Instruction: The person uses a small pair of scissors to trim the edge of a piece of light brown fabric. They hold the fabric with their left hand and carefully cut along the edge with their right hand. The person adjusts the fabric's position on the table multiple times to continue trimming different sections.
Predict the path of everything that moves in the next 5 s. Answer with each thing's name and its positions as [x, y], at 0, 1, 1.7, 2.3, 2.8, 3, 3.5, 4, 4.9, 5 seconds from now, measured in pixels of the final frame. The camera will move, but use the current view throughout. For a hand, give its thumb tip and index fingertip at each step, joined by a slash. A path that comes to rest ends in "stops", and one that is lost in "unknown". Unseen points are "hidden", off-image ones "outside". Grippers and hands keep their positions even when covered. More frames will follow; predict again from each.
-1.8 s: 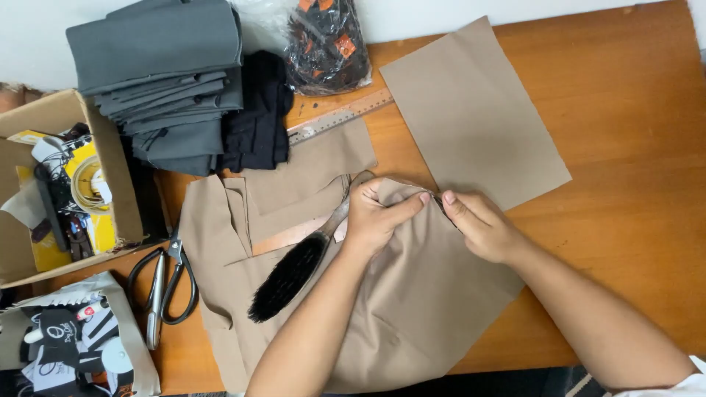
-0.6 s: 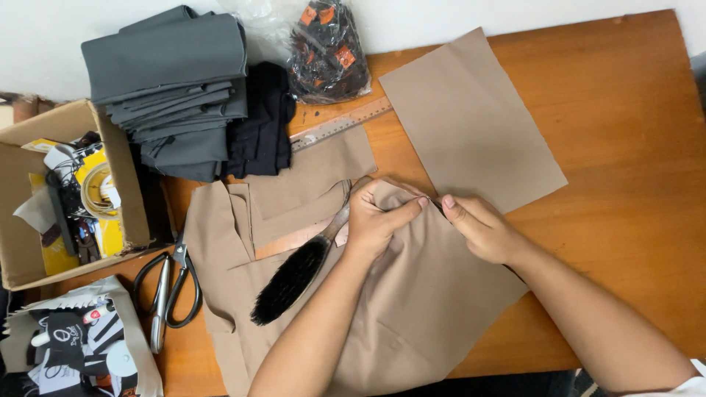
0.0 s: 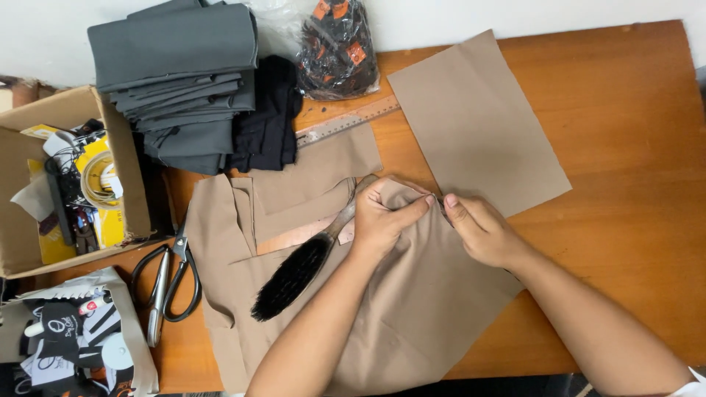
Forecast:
small black thread snips: [445, 210] [451, 209] [451, 213] [451, 213] [453, 217] [452, 210] [451, 218] [449, 217] [471, 199] [471, 195]
left hand: [436, 199]/[423, 191] [438, 200]/[427, 194] [441, 202]/[433, 204] [444, 204]/[434, 207] [434, 201]/[430, 211] [426, 207]/[422, 219] [434, 215]/[415, 229] [433, 216]/[415, 230] [392, 182]/[385, 185] [389, 183]/[384, 187]
right hand: [451, 192]/[463, 234] [456, 186]/[464, 229] [459, 193]/[454, 235] [460, 194]/[448, 233] [457, 192]/[447, 237] [463, 195]/[447, 231] [461, 200]/[447, 236] [457, 200]/[452, 238] [447, 216]/[449, 210] [448, 213]/[450, 207]

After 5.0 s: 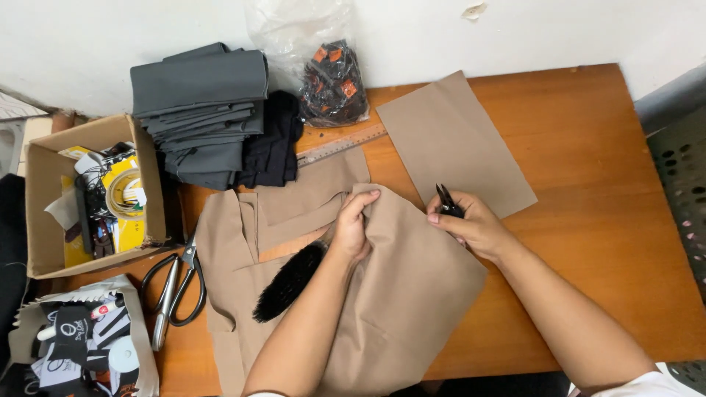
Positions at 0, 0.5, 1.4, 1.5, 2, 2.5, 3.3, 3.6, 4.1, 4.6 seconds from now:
small black thread snips: [448, 203] [446, 205] [438, 224] stops
left hand: [378, 194]/[373, 198] [415, 226]/[402, 200] [423, 223]/[398, 202] [422, 223]/[396, 200] [419, 220]/[393, 199] [420, 223]/[397, 202] stops
right hand: [429, 219]/[431, 214] [424, 217]/[427, 209] [443, 210]/[424, 237] [442, 213]/[427, 236] [442, 212]/[427, 240] [438, 212]/[432, 246] [441, 214]/[434, 242] [439, 212]/[432, 243] [431, 210]/[420, 246] [437, 213]/[420, 238]

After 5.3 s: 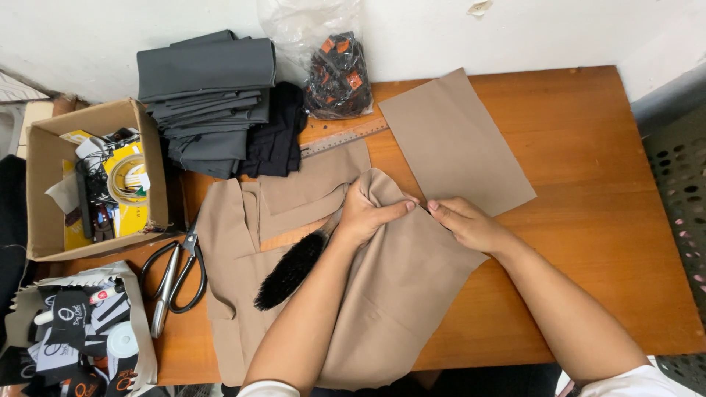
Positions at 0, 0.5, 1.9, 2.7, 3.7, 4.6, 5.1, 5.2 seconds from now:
large light brown fabric piece: [357, 285] [358, 284] [348, 303] [351, 348] [331, 394] [344, 368] outside [338, 389]
small black thread snips: [434, 215] [431, 213] [462, 231] outside outside outside outside outside
wooden brush with black bristles: [307, 253] [307, 253] [307, 253] [307, 275] [358, 326] stops
left hand: [423, 207]/[400, 195] [419, 207]/[400, 198] [407, 195]/[390, 185] [340, 280]/[319, 260] [283, 365]/[277, 347] [319, 363]/[292, 329] [289, 344]/[312, 304] [315, 298]/[379, 268]
right hand: [443, 205]/[430, 229] [444, 203]/[431, 228] [444, 252]/[471, 245] outside outside outside outside outside

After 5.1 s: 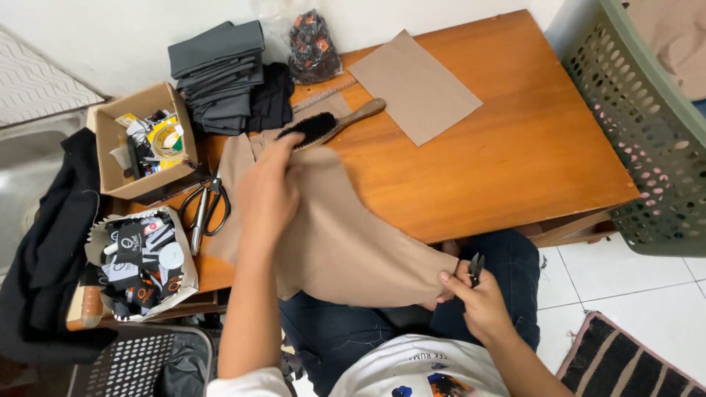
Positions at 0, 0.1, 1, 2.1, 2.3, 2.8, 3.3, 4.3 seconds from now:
large light brown fabric piece: [325, 237] [331, 220] [338, 202] [346, 209] stops
small black thread snips: [475, 269] [466, 271] [483, 269] [481, 273] [485, 276] [490, 284] stops
left hand: [288, 171]/[300, 139] [303, 140]/[341, 109] [437, 320]/[437, 298] [436, 278]/[430, 279] [437, 277]/[431, 279] [444, 283]/[435, 280] [443, 286]/[434, 281] [440, 290]/[433, 287]
right hand: [443, 274]/[469, 287] [433, 269]/[455, 287] [450, 263]/[472, 282] [448, 271]/[473, 287] [451, 275]/[475, 291] [460, 281]/[479, 297] stops

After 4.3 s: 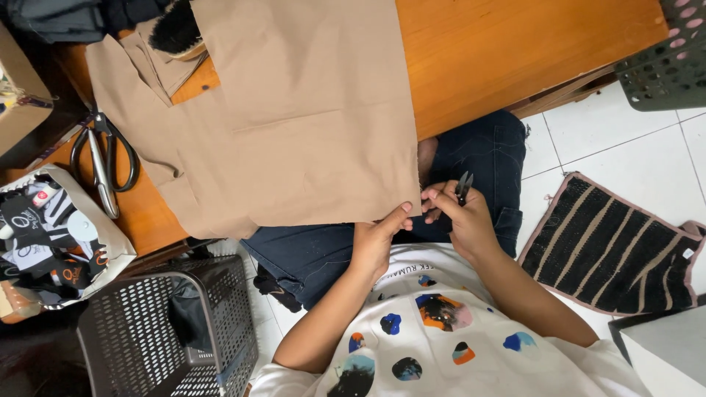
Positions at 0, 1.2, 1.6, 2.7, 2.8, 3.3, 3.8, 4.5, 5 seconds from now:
small black thread snips: [463, 189] [432, 236] [431, 237] [429, 230] stops
left hand: [411, 206]/[403, 202] [425, 204]/[408, 186] [425, 205]/[407, 187] [420, 203]/[417, 213] [419, 200]/[415, 210] [421, 206]/[417, 216] [423, 206]/[420, 209] [423, 207]/[420, 204] [422, 206]/[412, 194]
right hand: [431, 191]/[454, 207] [441, 213]/[425, 236] [440, 212]/[424, 238] [437, 202]/[420, 228] [437, 201]/[420, 228] [435, 199]/[420, 226] stops

